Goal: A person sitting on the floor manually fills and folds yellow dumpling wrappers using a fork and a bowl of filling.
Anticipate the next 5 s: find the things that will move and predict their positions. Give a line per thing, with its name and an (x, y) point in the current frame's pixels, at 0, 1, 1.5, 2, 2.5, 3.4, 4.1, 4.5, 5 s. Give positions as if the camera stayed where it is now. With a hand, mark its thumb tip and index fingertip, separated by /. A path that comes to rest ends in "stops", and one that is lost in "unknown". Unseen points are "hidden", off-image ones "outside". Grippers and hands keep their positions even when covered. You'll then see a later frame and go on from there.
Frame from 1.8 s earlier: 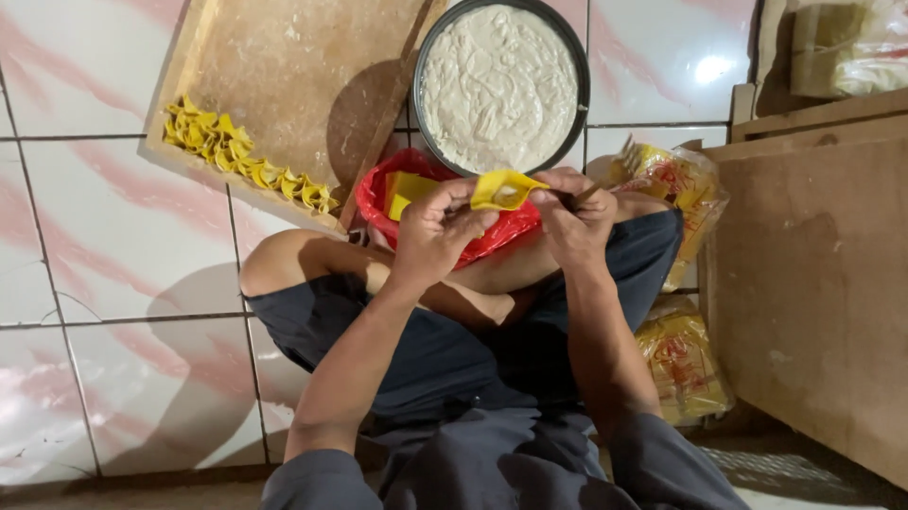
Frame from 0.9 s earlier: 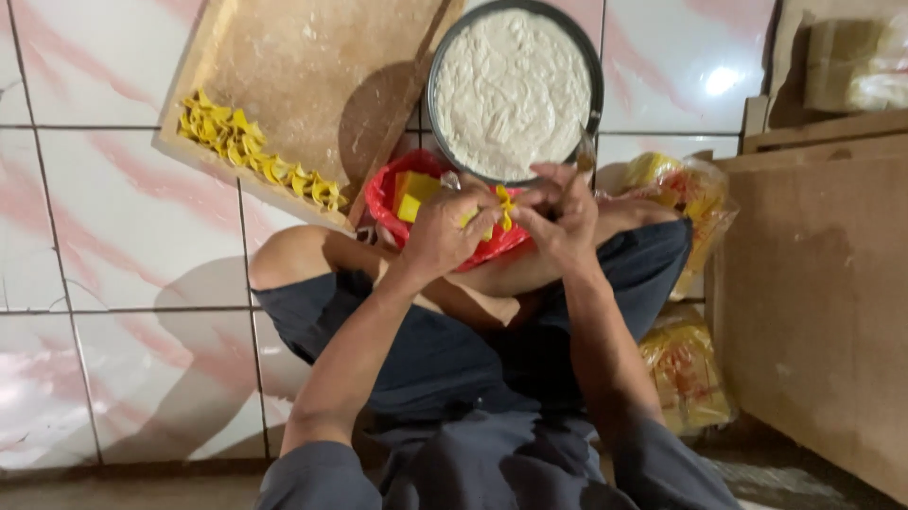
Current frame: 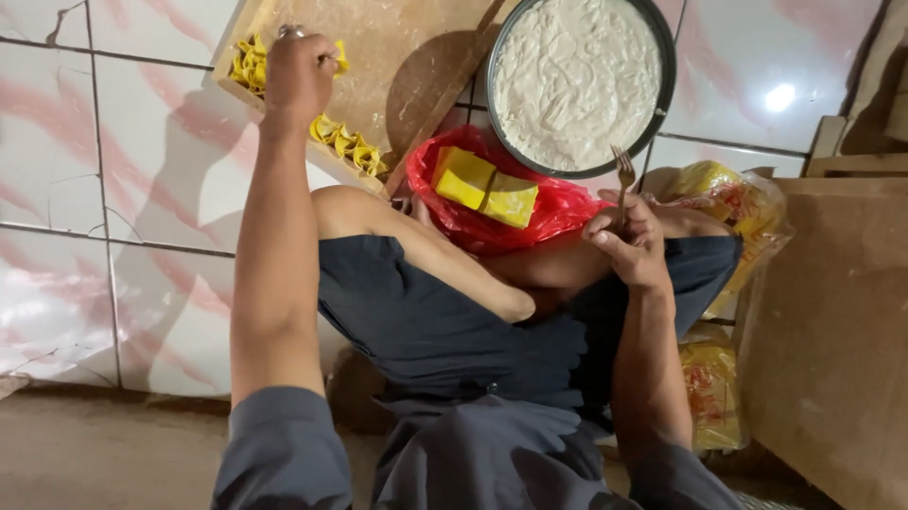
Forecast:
metal fork: (624, 181) (627, 175) (637, 167) (630, 169) (625, 172) (532, 174) (564, 170) (558, 138) (562, 157)
yellow dumpling wrapper: (338, 57) (322, 107) hidden hidden hidden hidden hidden hidden hidden
yellow dumpling wrapper: hidden hidden hidden hidden hidden (522, 193) (450, 127) stops
left hand: (334, 61)/(338, 65) (312, 110)/(315, 101) (497, 198)/(505, 193) (509, 219)/(514, 214) (514, 221)/(514, 216) (510, 201)/(509, 200) (422, 104)/(434, 110) (439, 105)/(437, 106) (446, 98)/(446, 111)
right hand: (597, 234)/(611, 196) (601, 227)/(609, 190) (611, 217)/(613, 181) (602, 217)/(605, 182) (601, 219)/(602, 183) (518, 213)/(533, 209) (567, 209)/(563, 185) (580, 186)/(564, 155) (592, 202)/(568, 178)

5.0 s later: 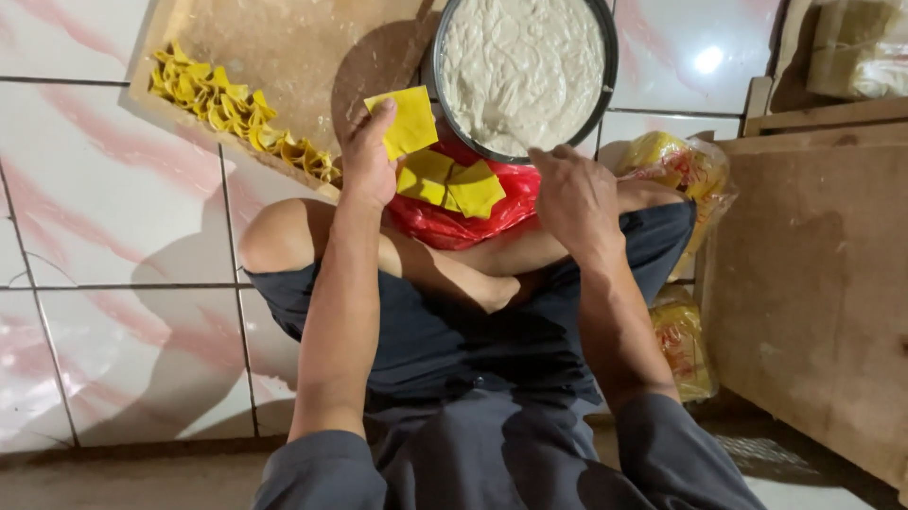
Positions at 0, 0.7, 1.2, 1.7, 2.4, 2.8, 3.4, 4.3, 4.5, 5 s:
metal fork: (522, 146) (523, 135) (481, 144) (513, 143) (534, 145) (507, 131) (522, 133) (578, 151) (620, 139) (613, 161)
yellow dumpling wrapper: (403, 122) (433, 123) (458, 115) (463, 115) (438, 103) (432, 105) (446, 113) (503, 178) (521, 176) (535, 187)
left hand: (397, 96)/(399, 110) (417, 97)/(425, 108) (423, 91)/(440, 92) (429, 96)/(437, 95) (404, 82)/(422, 80) (401, 82)/(418, 86) (411, 84)/(425, 92) (493, 153)/(503, 158) (511, 205)/(518, 161) (528, 191)/(534, 185)
right hand: (557, 187)/(529, 166) (549, 169)/(535, 151) (499, 186)/(500, 161) (522, 173)/(517, 151) (564, 183)/(550, 168) (551, 166)/(527, 153) (545, 175)/(536, 152) (518, 182)/(526, 168) (547, 177)/(562, 159) (535, 191)/(552, 168)

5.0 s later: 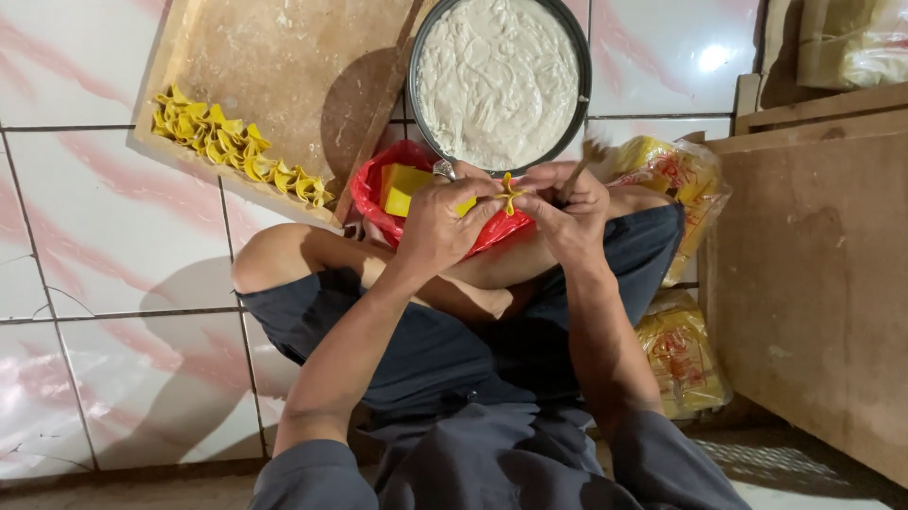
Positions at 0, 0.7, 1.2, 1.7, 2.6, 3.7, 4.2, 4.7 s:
metal fork: (583, 164) (565, 137) (545, 128) (541, 176) (539, 177) (551, 165) (497, 147) (483, 149)
yellow dumpling wrapper: (508, 194) (496, 197) (496, 193) (305, 112) (280, 140) hidden hidden hidden
yellow dumpling wrapper: hidden hidden hidden (456, 204) (456, 204) (471, 205) (414, 154) (383, 136)
left hand: (500, 199)/(506, 193) (489, 203)/(494, 195) (484, 204)/(513, 194) (305, 113)/(315, 112) (267, 145)/(268, 141) (456, 221)/(462, 214) (398, 146)/(411, 147) (377, 115)/(391, 132)
right hand: (510, 198)/(524, 175) (500, 198)/(531, 155) (495, 198)/(523, 150) (524, 226)/(528, 193) (523, 225)/(524, 192) (536, 211)/(534, 181) (536, 177)/(511, 161) (528, 187)/(499, 169)

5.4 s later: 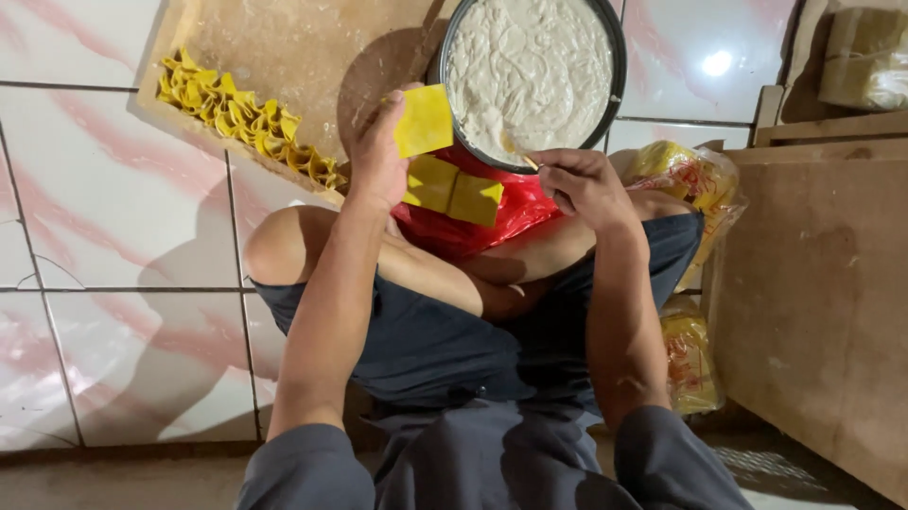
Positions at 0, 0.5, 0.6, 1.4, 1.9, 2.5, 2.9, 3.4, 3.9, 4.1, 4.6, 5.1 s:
metal fork: (522, 153) (482, 147) (486, 154) (590, 163) (629, 198) (632, 204) (621, 158) (608, 168) (602, 182) stops
yellow dumpling wrapper: (423, 120) (462, 122) (437, 115) (509, 186) (554, 202) (543, 215) (540, 212) (470, 180) (314, 120) (315, 134) (304, 144) hidden
left hand: (400, 95)/(417, 91) (421, 95)/(439, 92) (398, 91)/(418, 87) (494, 164)/(510, 162) (533, 213)/(537, 198) (531, 213)/(538, 209) (526, 209)/(545, 189) (456, 178)/(457, 183) (310, 113)/(313, 113) (302, 130)/(313, 126) (289, 144)/(292, 137) (400, 160)/(407, 162)
right hand: (542, 173)/(526, 160) (499, 188)/(503, 166) (510, 197)/(513, 176) (530, 180)/(543, 173) (560, 200)/(566, 187) (537, 210)/(569, 179) (538, 207)/(577, 164) (549, 218)/(575, 172) (557, 226)/(574, 183) (559, 223)/(574, 181) (559, 224)/(573, 182) (557, 220)/(567, 182)

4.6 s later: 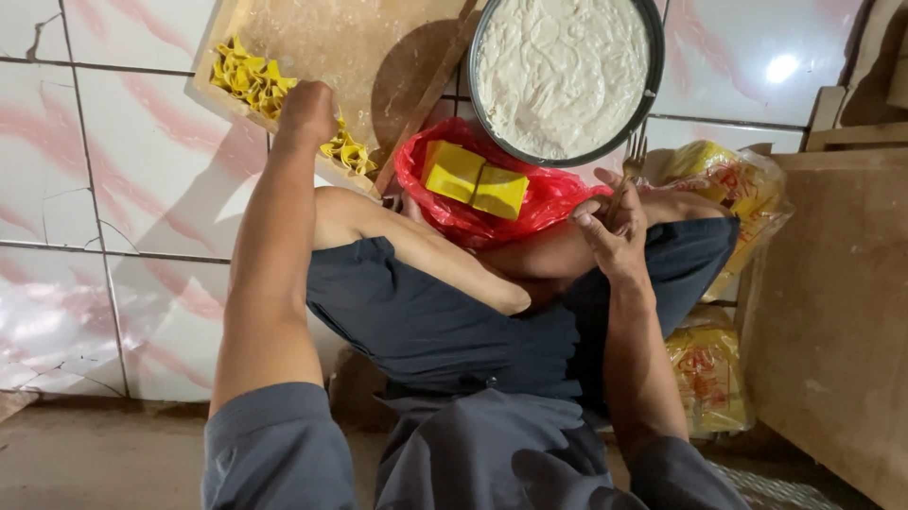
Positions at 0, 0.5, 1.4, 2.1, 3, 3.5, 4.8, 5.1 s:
metal fork: (630, 170) (629, 167) (613, 157) (578, 153) (556, 133) (562, 158) (665, 184) (650, 151)
yellow dumpling wrapper: hidden hidden (463, 151) (457, 125) (491, 121) (490, 111) (558, 189) (549, 183)
left hand: (325, 125)/(328, 119) (426, 143)/(433, 145) (455, 135)/(466, 129) (446, 103)/(444, 110) (463, 93)/(473, 90) (447, 81)/(471, 81) (549, 193)/(554, 189) (543, 189)/(544, 184)
right hand: (581, 214)/(598, 173) (579, 211)/(592, 172) (602, 196)/(594, 177) (611, 189)/(593, 179) (581, 177)/(575, 152) (564, 192)/(571, 171) (560, 194)/(593, 165) (555, 187)/(586, 150)

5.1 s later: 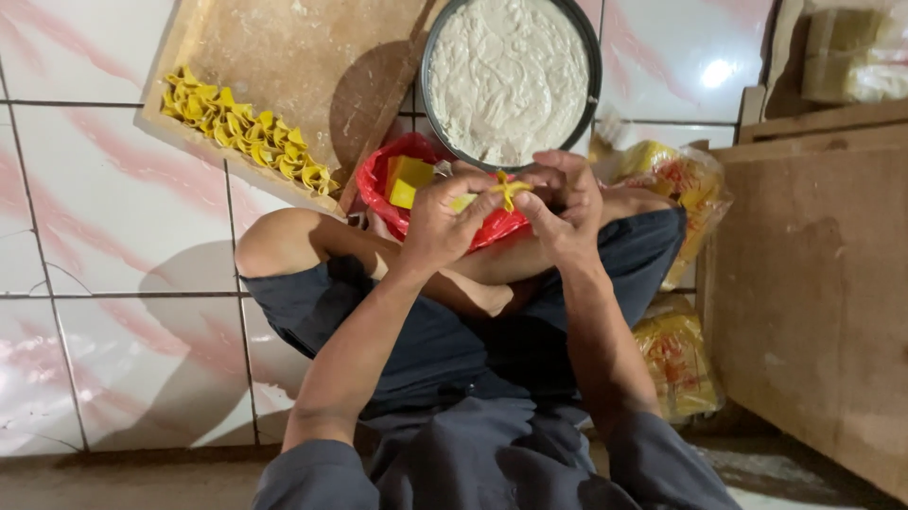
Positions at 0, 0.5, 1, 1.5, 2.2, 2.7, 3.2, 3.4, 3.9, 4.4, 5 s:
metal fork: (596, 153) (575, 136) (591, 159) (596, 163) (596, 164) (591, 160) (587, 152) (568, 150) (509, 144) (512, 157) (512, 138)
yellow dumpling wrapper: (506, 190) (510, 192) (362, 114) (329, 145) hidden hidden hidden hidden hidden hidden hidden
yellow dumpling wrapper: hidden hidden hidden (417, 187) (417, 187) (407, 170) (407, 155) (391, 137) (403, 135) (405, 135) (450, 130)
left hand: (500, 196)/(501, 191) (492, 203)/(513, 193) (348, 111)/(353, 132) (320, 142)/(330, 137) (303, 155)/(308, 158) (426, 211)/(429, 205) (398, 143)/(401, 145) (366, 105)/(373, 117) (386, 107)/(390, 114) (385, 106)/(390, 108) (423, 109)/(435, 116)
right hand: (513, 194)/(538, 157) (508, 196)/(540, 144) (553, 206)/(566, 169) (559, 200)/(568, 167) (562, 202)/(568, 171) (559, 199)/(565, 166) (574, 188)/(569, 165) (564, 183)/(552, 166) (559, 177)/(532, 163) (550, 161)/(539, 181) (532, 177)/(528, 153)

